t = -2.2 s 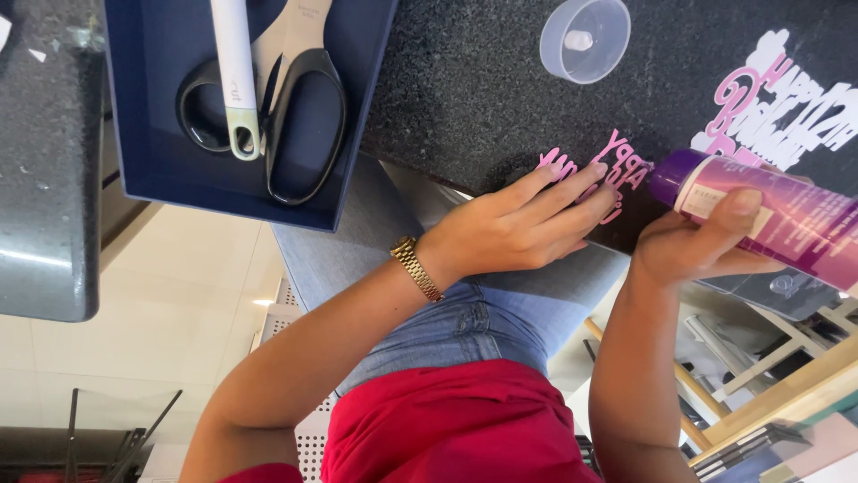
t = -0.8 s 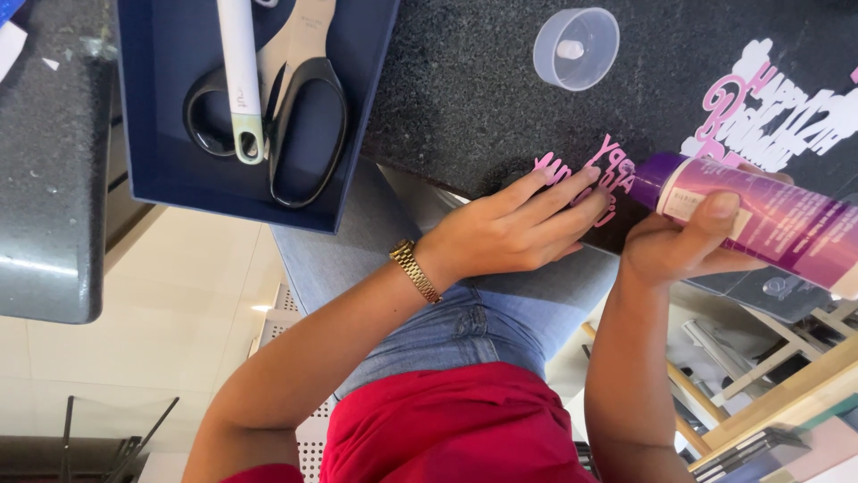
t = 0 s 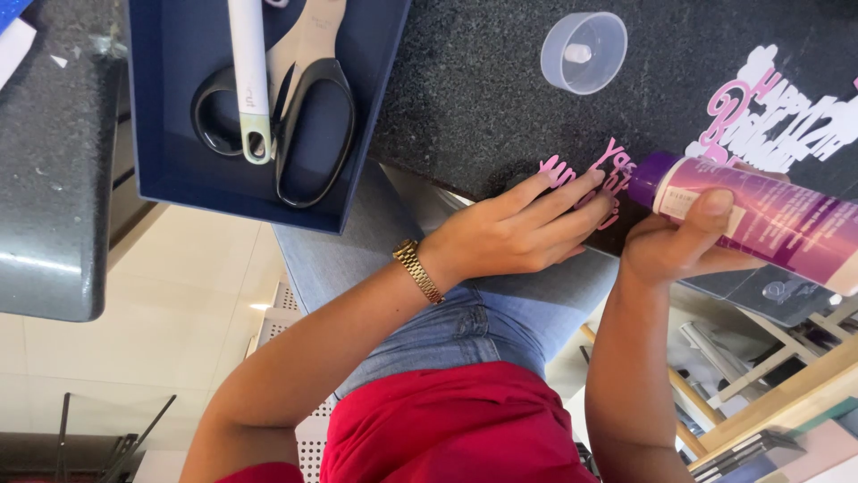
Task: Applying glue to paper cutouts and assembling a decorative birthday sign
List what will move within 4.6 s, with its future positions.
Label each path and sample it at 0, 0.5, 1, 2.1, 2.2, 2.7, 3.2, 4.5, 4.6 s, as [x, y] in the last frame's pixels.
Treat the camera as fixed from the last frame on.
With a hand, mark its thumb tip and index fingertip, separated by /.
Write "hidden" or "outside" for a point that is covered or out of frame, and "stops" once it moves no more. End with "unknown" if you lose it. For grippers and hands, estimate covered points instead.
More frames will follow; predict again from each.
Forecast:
purple and pink glue bottle: [753, 216] [760, 209] [760, 212] [746, 206] [744, 207] [747, 196] [751, 186] [820, 231] [815, 244]
right hand: [721, 198]/[809, 220] [732, 191]/[821, 205] [728, 194]/[814, 207] [712, 190]/[798, 200] [709, 190]/[802, 203] [717, 180]/[812, 192] [727, 171]/[818, 183] [800, 224]/[846, 220] [788, 233]/[823, 233]

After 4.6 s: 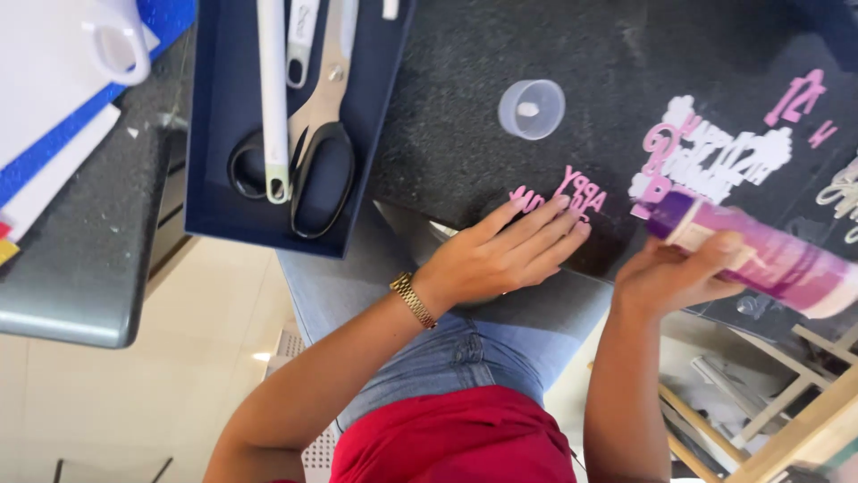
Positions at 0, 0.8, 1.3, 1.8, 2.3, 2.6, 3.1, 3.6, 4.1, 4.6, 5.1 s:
purple and pink glue bottle: [753, 252] [689, 273] [688, 275] [702, 272] [706, 267] [705, 259] [705, 258] [700, 262] [692, 268] [689, 265] [708, 261]
left hand: [563, 261]/[582, 226] [561, 262]/[568, 240] [559, 262]/[568, 233] stops
right hand: [727, 243]/[761, 243] [661, 250]/[722, 257] [660, 250]/[717, 254] [674, 255]/[740, 264] [675, 250]/[748, 263] [673, 244]/[743, 254] [671, 241]/[741, 246] [664, 244]/[743, 255] [660, 250]/[740, 259] [656, 248]/[735, 261] [675, 246]/[748, 259]

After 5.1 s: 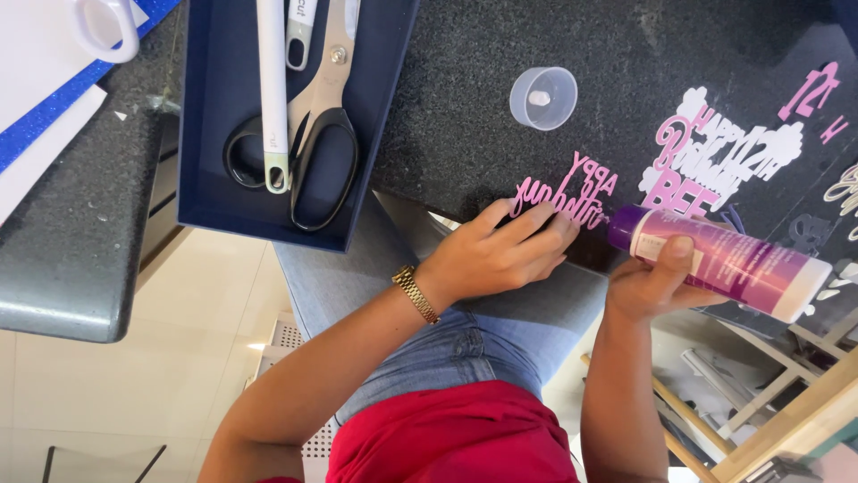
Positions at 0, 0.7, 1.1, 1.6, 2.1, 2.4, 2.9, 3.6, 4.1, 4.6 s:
purple and pink glue bottle: [717, 259] [701, 262] [699, 260] [699, 257] [708, 251] [713, 243] [715, 230] [727, 239] [720, 240] [731, 241]
right hand: [683, 242]/[758, 257] [666, 244]/[749, 257] [662, 243]/[747, 252] [663, 241]/[748, 256] [672, 232]/[755, 247] [678, 223]/[761, 242] [682, 211]/[760, 219] [698, 222]/[765, 235] [691, 221]/[762, 234] [699, 222]/[769, 237]

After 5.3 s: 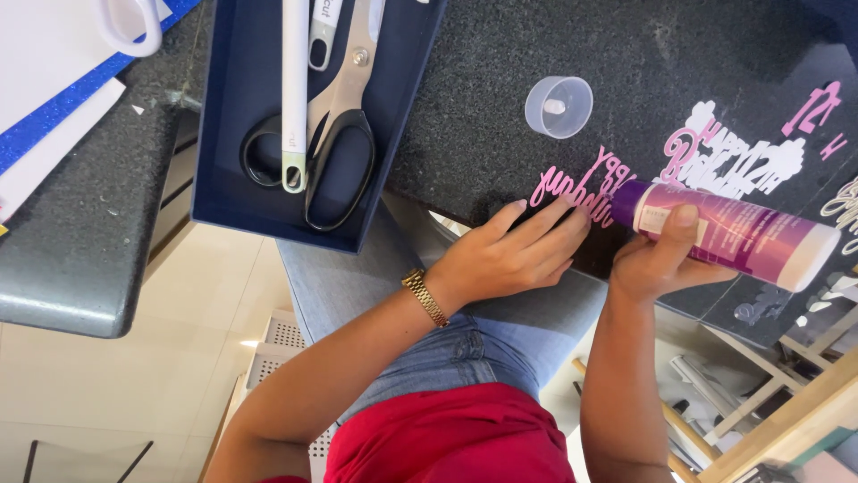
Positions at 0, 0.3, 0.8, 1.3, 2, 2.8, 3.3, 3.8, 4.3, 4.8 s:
purple and pink glue bottle: [723, 232] [735, 223] [734, 219] [729, 229] [718, 245] [755, 260] [805, 292] [769, 275] [744, 280] [709, 279]
pink "appy irthday" paper cutout: [586, 189] [586, 189] [585, 188] [584, 189] [586, 189] [591, 190] [618, 213] [603, 208] [618, 208] [608, 204]
left hand: [574, 252]/[586, 220] [572, 252]/[586, 221] [573, 251]/[586, 220] [573, 252]/[584, 221] [573, 252]/[585, 218] [574, 250]/[585, 223] [590, 278]/[610, 255] [566, 265]/[589, 228] [574, 255]/[590, 233] [564, 242]/[585, 218]
right hand: [691, 211]/[772, 220] [701, 203]/[778, 217] [700, 200]/[776, 212] [694, 210]/[775, 220] [683, 224]/[766, 236] [724, 246]/[775, 257] [798, 284]/[756, 287] [777, 278]/[753, 248] [713, 269]/[748, 264] [668, 258]/[735, 262]

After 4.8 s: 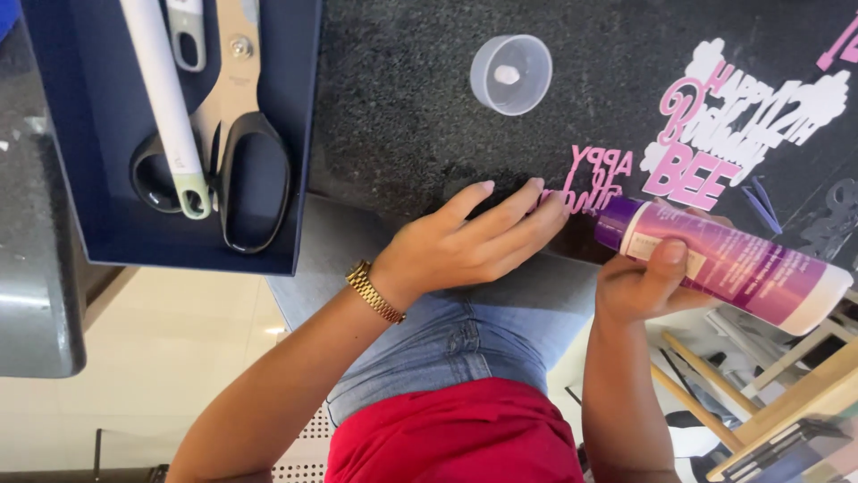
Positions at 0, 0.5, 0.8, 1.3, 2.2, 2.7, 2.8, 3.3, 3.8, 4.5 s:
purple and pink glue bottle: [723, 263] [711, 264] [721, 265] [724, 253] [731, 252] [726, 255] [715, 254] [715, 252] [716, 244] [718, 227]
right hand: [672, 240]/[755, 242] [661, 245]/[741, 245] [673, 244]/[758, 244] [677, 233]/[769, 242] [684, 235]/[773, 249] [676, 240]/[751, 240] [666, 238]/[752, 240] [664, 233]/[745, 235] [665, 226]/[762, 231] [668, 208]/[767, 224]

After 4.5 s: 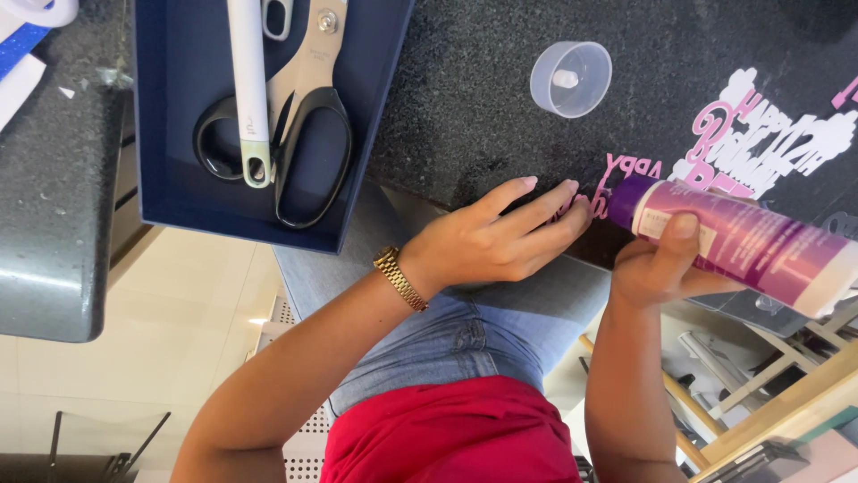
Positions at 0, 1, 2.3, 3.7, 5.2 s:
purple and pink glue bottle: [737, 243] [733, 257] [731, 267] [662, 302] [741, 245]
pink "appy irthday" paper cutout: [613, 192] [614, 195] [614, 195] [648, 181] [625, 161]
left hand: [561, 240]/[589, 211] [562, 242]/[584, 218] [561, 241]/[581, 218] [564, 272]/[590, 226] [562, 241]/[571, 198]
right hand: [689, 222]/[786, 243] [685, 238]/[772, 249] [682, 246]/[770, 257] [643, 336]/[627, 272] [693, 225]/[791, 243]

